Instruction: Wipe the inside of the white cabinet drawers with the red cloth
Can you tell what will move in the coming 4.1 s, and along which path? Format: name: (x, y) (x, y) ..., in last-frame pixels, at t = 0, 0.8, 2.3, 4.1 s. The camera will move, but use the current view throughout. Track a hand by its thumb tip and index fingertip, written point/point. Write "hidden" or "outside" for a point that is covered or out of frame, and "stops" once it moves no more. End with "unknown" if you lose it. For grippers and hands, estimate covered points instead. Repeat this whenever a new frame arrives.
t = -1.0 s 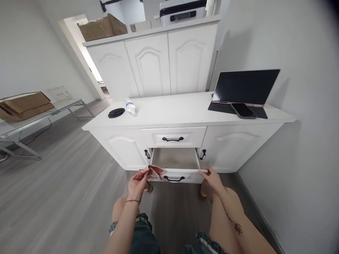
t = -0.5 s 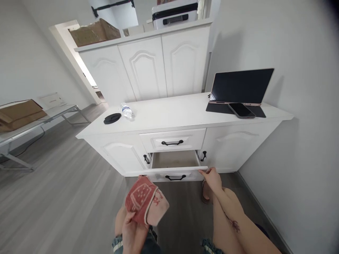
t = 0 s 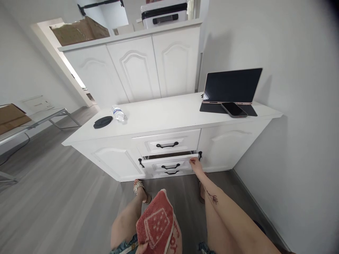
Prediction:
red patterned cloth: (159, 226) (160, 225) (146, 233) (185, 159)
white drawer with black handle: (167, 143) (167, 143) (170, 168) hidden
left hand: (143, 178)/(147, 168) (145, 172)/(150, 167) (140, 179)/(147, 170) (189, 172)/(193, 163)
right hand: (190, 161)/(191, 160) (185, 160)/(186, 157) (174, 173)/(174, 175) unknown

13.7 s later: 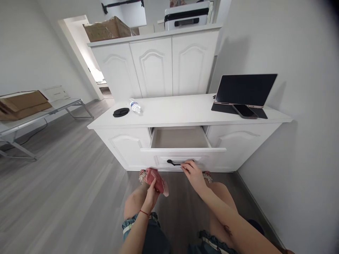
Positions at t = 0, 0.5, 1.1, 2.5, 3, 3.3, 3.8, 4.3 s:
red patterned cloth: hidden (158, 183) (161, 184) (160, 183) (162, 184) (163, 185) (168, 186) (169, 187)
white drawer with black handle: (181, 158) (179, 144) (178, 137) stops
right hand: (183, 167)/(180, 165) (180, 149)/(178, 149) (179, 140)/(177, 139) unknown

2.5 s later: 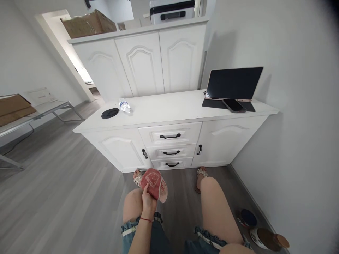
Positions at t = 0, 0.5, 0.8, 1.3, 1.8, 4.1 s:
red patterned cloth: (154, 184) (156, 185) (157, 186) (163, 186) (164, 187) (165, 154)
white drawer with black handle: (171, 152) (171, 152) (171, 152) (171, 152) (172, 159) (178, 180)

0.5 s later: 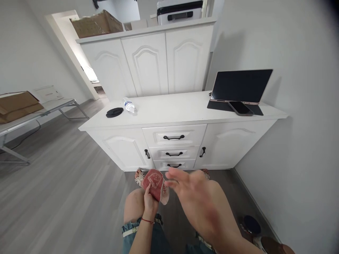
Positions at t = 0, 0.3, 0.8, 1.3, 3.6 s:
red patterned cloth: (158, 186) (159, 186) (165, 187) (165, 188) (167, 155)
white drawer with black handle: (174, 153) (174, 153) (174, 152) (174, 160) (180, 182)

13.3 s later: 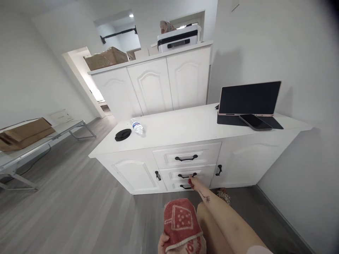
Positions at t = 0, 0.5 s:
red patterned cloth: (183, 226) (200, 243)
left hand: (170, 234)/(173, 228) (186, 253)/(193, 227)
right hand: (188, 172)/(188, 178) (210, 201)/(202, 215)

